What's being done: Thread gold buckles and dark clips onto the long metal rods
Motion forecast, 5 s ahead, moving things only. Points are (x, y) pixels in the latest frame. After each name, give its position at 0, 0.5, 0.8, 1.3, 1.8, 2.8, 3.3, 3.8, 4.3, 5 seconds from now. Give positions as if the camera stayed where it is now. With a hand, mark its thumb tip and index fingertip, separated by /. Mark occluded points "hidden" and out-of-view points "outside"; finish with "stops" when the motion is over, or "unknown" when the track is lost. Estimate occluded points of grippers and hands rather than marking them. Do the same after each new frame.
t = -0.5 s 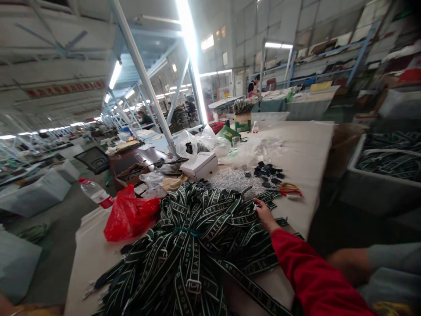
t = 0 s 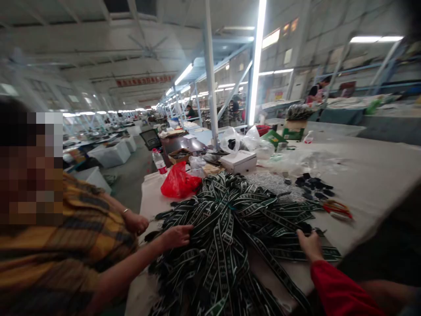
black lettered strap: (253, 243) outside outside outside outside outside outside outside outside (240, 311)
dark leather end tab: (262, 249) outside outside outside outside outside outside outside outside outside

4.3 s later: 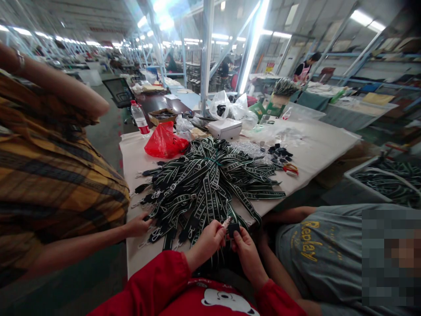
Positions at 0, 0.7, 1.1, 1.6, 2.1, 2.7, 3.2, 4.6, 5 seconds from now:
pink-handled thread snips: (224, 225) (222, 224) (222, 228) (226, 229) (232, 236) (233, 238) (228, 239) (235, 232) (237, 232)
black lettered strap: (232, 215) (229, 213) (228, 215) (232, 218) (237, 224) (244, 220) (236, 224) (239, 219) (238, 219)
dark leather end tab: (234, 230) (231, 226) (229, 230) (234, 233) (241, 237) (245, 237) (237, 240) (243, 234) (243, 232)
left hand: (226, 229)/(224, 234) (224, 226)/(222, 232) (223, 230)/(221, 235) (228, 233)/(225, 240) (233, 240)/(230, 247) (239, 243)/(231, 248) (231, 244)/(226, 252) (238, 234)/(234, 240) (237, 235)/(234, 243)
right hand: (234, 231)/(231, 232) (232, 226)/(230, 228) (230, 232)/(228, 233) (235, 235)/(232, 236) (242, 237)/(238, 240) (247, 240)/(245, 241) (238, 244)/(236, 243) (245, 234)/(240, 237) (243, 235)/(239, 239)

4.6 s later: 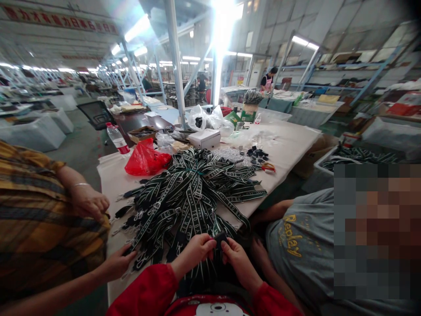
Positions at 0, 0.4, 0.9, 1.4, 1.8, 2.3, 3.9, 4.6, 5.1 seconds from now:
pink-handled thread snips: (213, 241) (215, 240) (214, 243) (207, 235) (209, 233) (195, 230) (175, 227) (202, 253) (196, 250)
black lettered strap: (216, 226) (216, 226) (218, 229) (217, 226) (219, 232) (207, 234) (213, 243) (208, 238) (205, 235)
dark leather end tab: (220, 241) (221, 239) (222, 242) (220, 241) (223, 243) (214, 247) (223, 248) (215, 251) (205, 250)
left hand: (216, 242)/(213, 249) (215, 243)/(214, 252) (219, 248)/(217, 256) (209, 238)/(206, 247) (218, 237)/(212, 242) (203, 231)/(198, 238) (188, 226)/(188, 234) (209, 251)/(208, 260) (202, 246)/(197, 258)
right hand: (222, 241)/(220, 245) (220, 242)/(219, 246) (223, 242)/(222, 248) (223, 241)/(220, 244) (226, 237)/(221, 243) (210, 249)/(210, 239) (224, 249)/(221, 243) (215, 250)/(218, 256) (205, 249)/(209, 261)

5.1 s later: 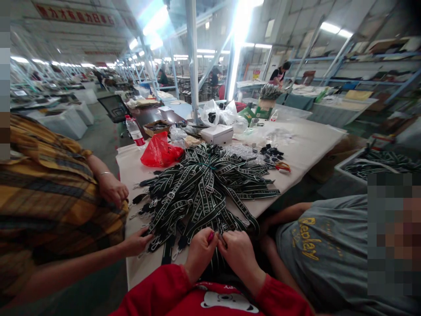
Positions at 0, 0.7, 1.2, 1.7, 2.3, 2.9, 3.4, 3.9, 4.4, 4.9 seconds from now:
pink-handled thread snips: (212, 236) (209, 220) (207, 227) hidden hidden hidden hidden hidden hidden hidden
black lettered strap: (220, 224) (223, 216) (224, 217) (224, 217) (225, 218) (224, 220) (223, 220) (226, 219) (228, 218) (228, 216)
dark leather end tab: (220, 237) (221, 234) (220, 227) (220, 228) (220, 230) (219, 234) (216, 236) (220, 235) (223, 233) (224, 230)
left hand: (218, 233)/(212, 244) (218, 223)/(215, 229) (208, 226)/(209, 229) (217, 237)/(220, 243) (217, 237)/(219, 240) (214, 242)/(216, 246) (212, 246)/(214, 249) (215, 243)/(216, 248) (216, 241)/(219, 246) (217, 239)/(219, 244)
right hand: (220, 237)/(223, 248) (224, 237)/(221, 239) (229, 231)/(225, 233) (230, 233)/(226, 234) (227, 233)/(224, 239) (224, 237)/(222, 241) (220, 242)/(219, 246) (224, 240)/(223, 244) (227, 237)/(225, 242) (227, 233)/(224, 238)

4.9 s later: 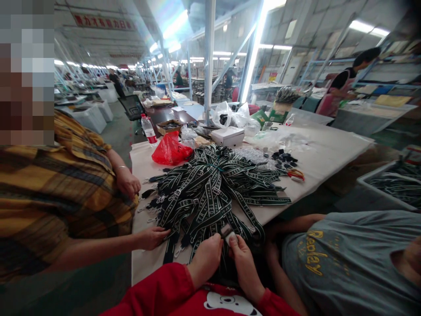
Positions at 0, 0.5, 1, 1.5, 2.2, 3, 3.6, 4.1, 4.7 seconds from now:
pink-handled thread snips: hidden hidden (218, 232) hidden hidden (226, 230) (221, 215) (217, 203) (232, 219)
dark leather end tab: (228, 233) (226, 232) (229, 230) (221, 238) (231, 234) (243, 236) hidden hidden hidden
right hand: (231, 236)/(227, 241) (230, 235)/(228, 241) (231, 235)/(229, 243) (226, 243)/(223, 242) (226, 239)/(228, 233) (243, 232)/(240, 233) unknown

